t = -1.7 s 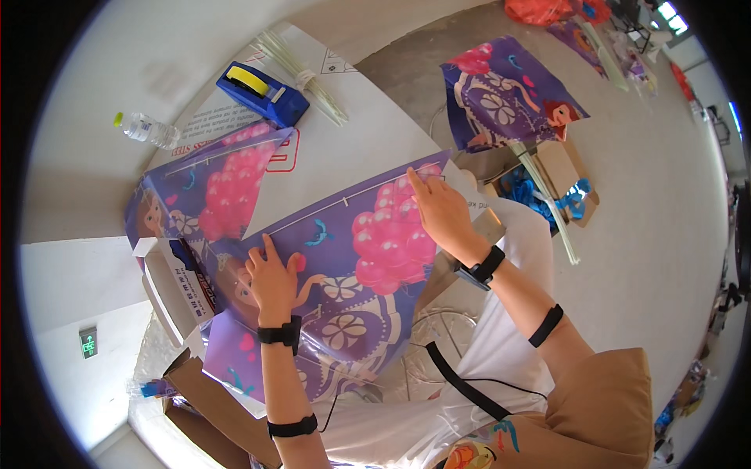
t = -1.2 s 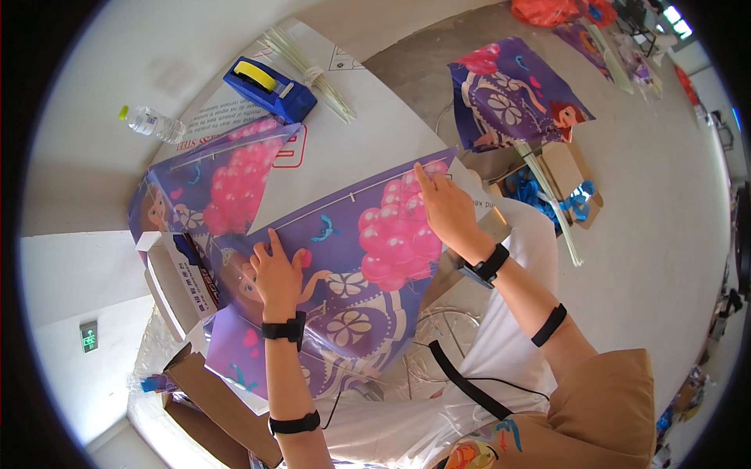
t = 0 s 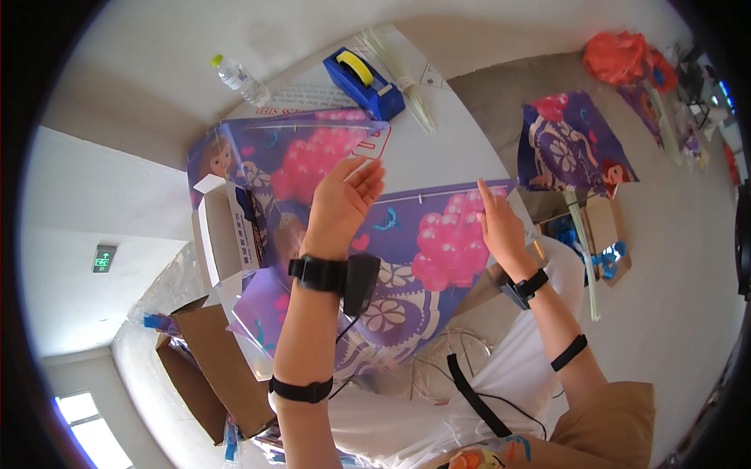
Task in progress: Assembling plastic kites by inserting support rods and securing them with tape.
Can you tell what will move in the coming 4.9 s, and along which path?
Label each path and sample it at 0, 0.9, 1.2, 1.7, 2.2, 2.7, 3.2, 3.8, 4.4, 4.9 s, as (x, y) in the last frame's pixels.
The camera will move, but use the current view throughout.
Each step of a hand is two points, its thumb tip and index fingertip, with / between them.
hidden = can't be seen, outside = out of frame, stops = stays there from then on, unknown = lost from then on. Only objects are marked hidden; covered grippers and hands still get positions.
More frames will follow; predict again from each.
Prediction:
long clear tape strip: hidden hidden (389, 90) (441, 169) (437, 180) (398, 175) (394, 211) (417, 208) (381, 217) (365, 228)
left hand: (355, 159)/(366, 156) (385, 111)/(394, 105) (382, 109)/(390, 102) (373, 101)/(380, 103) (377, 109)/(373, 115) (273, 151)/(275, 138) (272, 203)/(270, 201) (298, 212)/(303, 208) (290, 226)/(294, 224) (278, 258)/(280, 256)
right hand: (483, 213)/(483, 180) (369, 71)/(370, 77) (393, 93)/(401, 104) (514, 259)/(514, 267) (502, 262)/(509, 263) (538, 230)/(540, 227) (543, 229)/(546, 226) (548, 203)/(550, 201) (492, 212)/(494, 212) (468, 228)/(474, 225)

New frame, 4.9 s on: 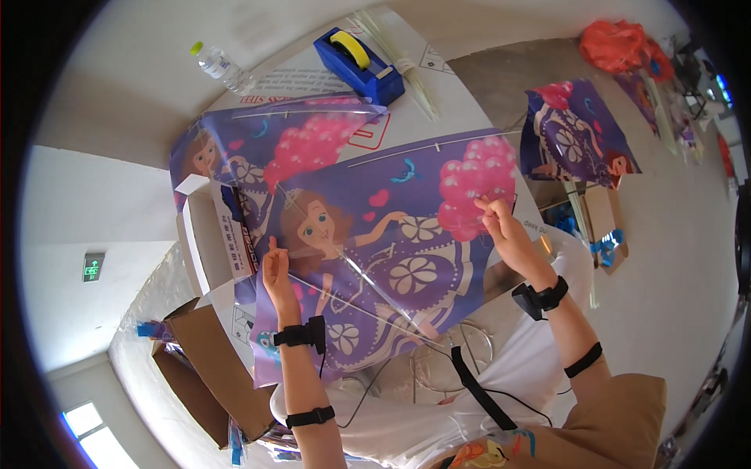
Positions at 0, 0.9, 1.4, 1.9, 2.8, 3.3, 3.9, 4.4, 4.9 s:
small white cardboard box: (216, 234) (216, 234) (197, 214) (209, 215) stops
long clear tape strip: (381, 217) (338, 263) (287, 274) (330, 272) (319, 285) (443, 161) (428, 153) stops
left hand: (283, 252)/(286, 250) (259, 265)/(259, 263) (211, 254)/(209, 250) (272, 291)/(241, 264) (240, 312)/(223, 292) (294, 187)/(292, 181) (327, 178)/(324, 179) stops
right hand: (488, 216)/(492, 212) (460, 255)/(459, 250) (406, 278)/(403, 272) (433, 282)/(431, 271) (414, 287)/(418, 266) (545, 162)/(547, 163) (512, 136)/(514, 139) (512, 133)/(512, 134) (513, 132)/(514, 132)

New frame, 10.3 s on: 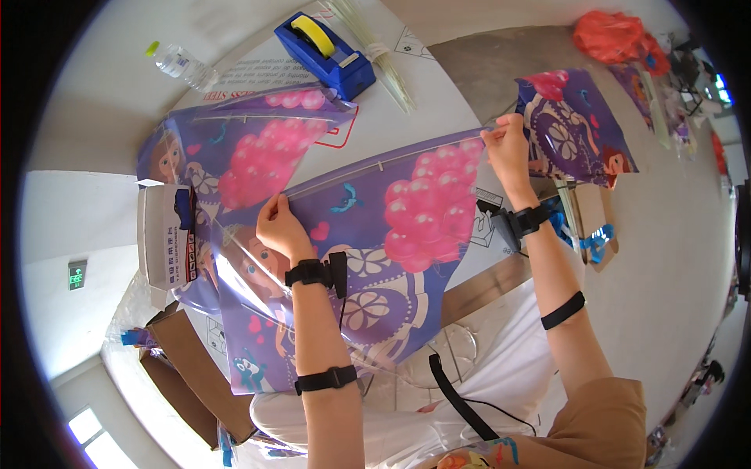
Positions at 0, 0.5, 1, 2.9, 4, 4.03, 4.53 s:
purple princess kite sheet: (353, 258) (356, 260) (357, 258) (345, 262) (355, 267) (354, 268) (359, 281)
long clear tape strip: (381, 157) (383, 156) (384, 154) (376, 153) (375, 171) (375, 171) (370, 184)
left hand: (281, 196)/(278, 195) (285, 194)/(281, 192) (283, 196)/(270, 200) (325, 220)/(296, 189) (366, 235)/(345, 196) (365, 237)/(344, 198) (368, 247)/(355, 208)
right hand: (483, 133)/(499, 122) (486, 131)/(502, 121) (484, 132)/(497, 132) (459, 125)/(458, 118) (493, 148)/(493, 131) (491, 149)/(491, 131) (476, 152)/(474, 142)

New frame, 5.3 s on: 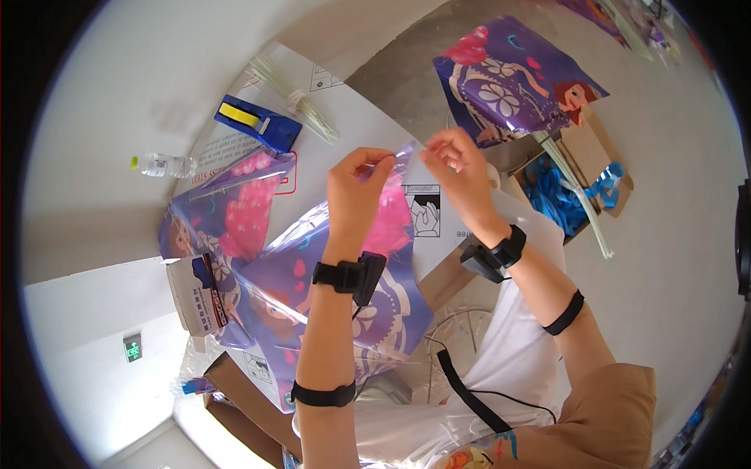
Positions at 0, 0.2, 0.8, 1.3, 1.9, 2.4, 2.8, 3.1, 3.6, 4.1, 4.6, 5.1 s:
purple princess kite sheet: (323, 293) (322, 298) (324, 302) (325, 300) (325, 300) (325, 300) (326, 300) (326, 299) (338, 270) (341, 269) (343, 263) (341, 273)
long clear tape strip: (319, 215) (317, 212) (317, 216) (320, 214) (321, 214) (321, 213) (322, 214) (320, 209) (321, 179) stops
left hand: (390, 160)/(389, 157) (385, 160)/(384, 157) (389, 165)/(387, 162) (392, 164)/(390, 161) (393, 163)/(390, 160) (392, 162)/(390, 159) (396, 161)/(393, 159) (379, 165)/(369, 144) (331, 225)/(311, 202) (351, 210)/(324, 186) (319, 230)/(291, 224) (321, 233)/(293, 226)
right hand: (424, 155)/(434, 138) (408, 177)/(417, 172) (407, 170)/(415, 164) (409, 169)/(416, 163) (409, 166)/(418, 161) (408, 167)/(416, 163) (411, 167)/(417, 163) (412, 160)/(415, 161) (366, 181)/(349, 161) (360, 187)/(338, 176) (357, 158)/(348, 141) (275, 106)/(289, 109)

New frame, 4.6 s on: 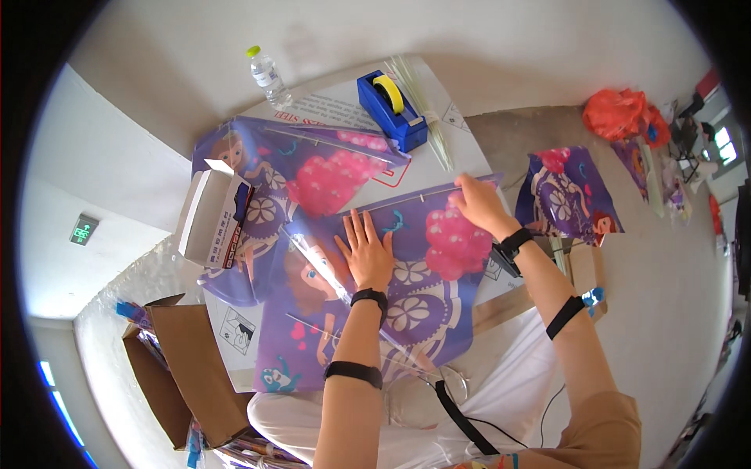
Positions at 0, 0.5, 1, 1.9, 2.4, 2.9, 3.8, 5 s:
short clear tape piece: hidden hidden hidden (417, 131) (432, 153) (456, 190) (454, 189) (466, 183)
right hand: (450, 195)/(450, 178) (408, 113)/(413, 123) (405, 106)/(409, 110) (417, 135)/(419, 135) (428, 150)/(433, 155) (448, 191)/(460, 185) (445, 193)/(459, 186) (464, 169)/(466, 174)

